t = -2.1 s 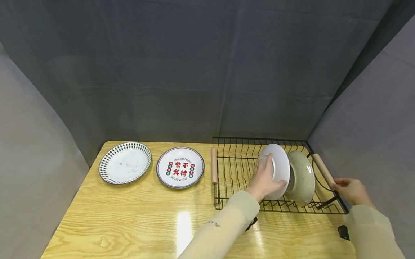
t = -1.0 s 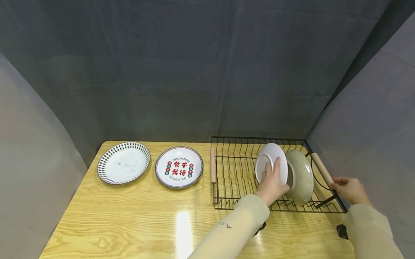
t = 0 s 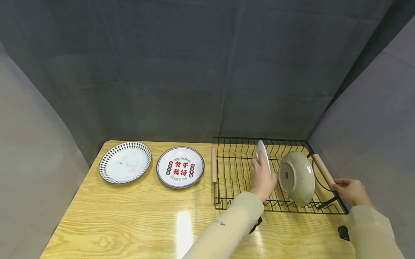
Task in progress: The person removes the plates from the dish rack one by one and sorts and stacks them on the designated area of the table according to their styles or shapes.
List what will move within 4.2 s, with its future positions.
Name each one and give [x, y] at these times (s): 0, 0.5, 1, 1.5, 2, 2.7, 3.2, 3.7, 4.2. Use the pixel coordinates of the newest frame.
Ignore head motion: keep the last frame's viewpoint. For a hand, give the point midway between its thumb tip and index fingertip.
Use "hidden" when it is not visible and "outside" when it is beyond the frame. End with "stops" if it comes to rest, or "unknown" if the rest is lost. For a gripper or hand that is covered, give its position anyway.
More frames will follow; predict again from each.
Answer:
white plate with red characters: [263, 167] [260, 165] [256, 157] [249, 144] [221, 133] [180, 148] [177, 163] [177, 165] [176, 166]
left hand: [271, 160] [265, 154] [258, 143] [247, 132] [214, 124] [168, 146] [163, 161] [163, 165] [165, 169]

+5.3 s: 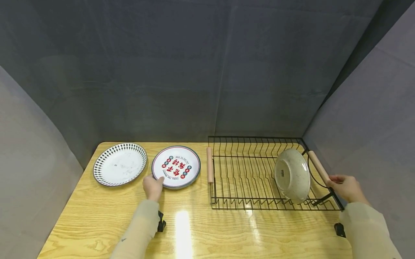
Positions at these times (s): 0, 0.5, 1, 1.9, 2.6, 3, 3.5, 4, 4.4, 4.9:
beige dish with blue fish: [292, 176] [292, 176] [292, 176] [292, 176] [292, 176] [293, 176] [286, 175] [277, 173] [274, 173] [271, 165]
left hand: [167, 175] [164, 172] [182, 152] [278, 147] [301, 162] [303, 164] [298, 161] [282, 156] [272, 154] [265, 148]

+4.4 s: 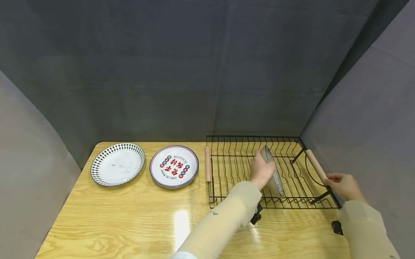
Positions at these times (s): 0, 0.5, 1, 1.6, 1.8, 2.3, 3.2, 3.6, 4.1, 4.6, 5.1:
beige dish with blue fish: [272, 172] [269, 164] [265, 156] [247, 158] [236, 161] [193, 167] [137, 205] [133, 211] [133, 212] [132, 213] [131, 214]
left hand: [270, 153] [263, 147] [254, 142] [229, 149] [216, 154] [172, 167] [122, 206] [116, 214] [117, 215] [117, 216] [117, 220]

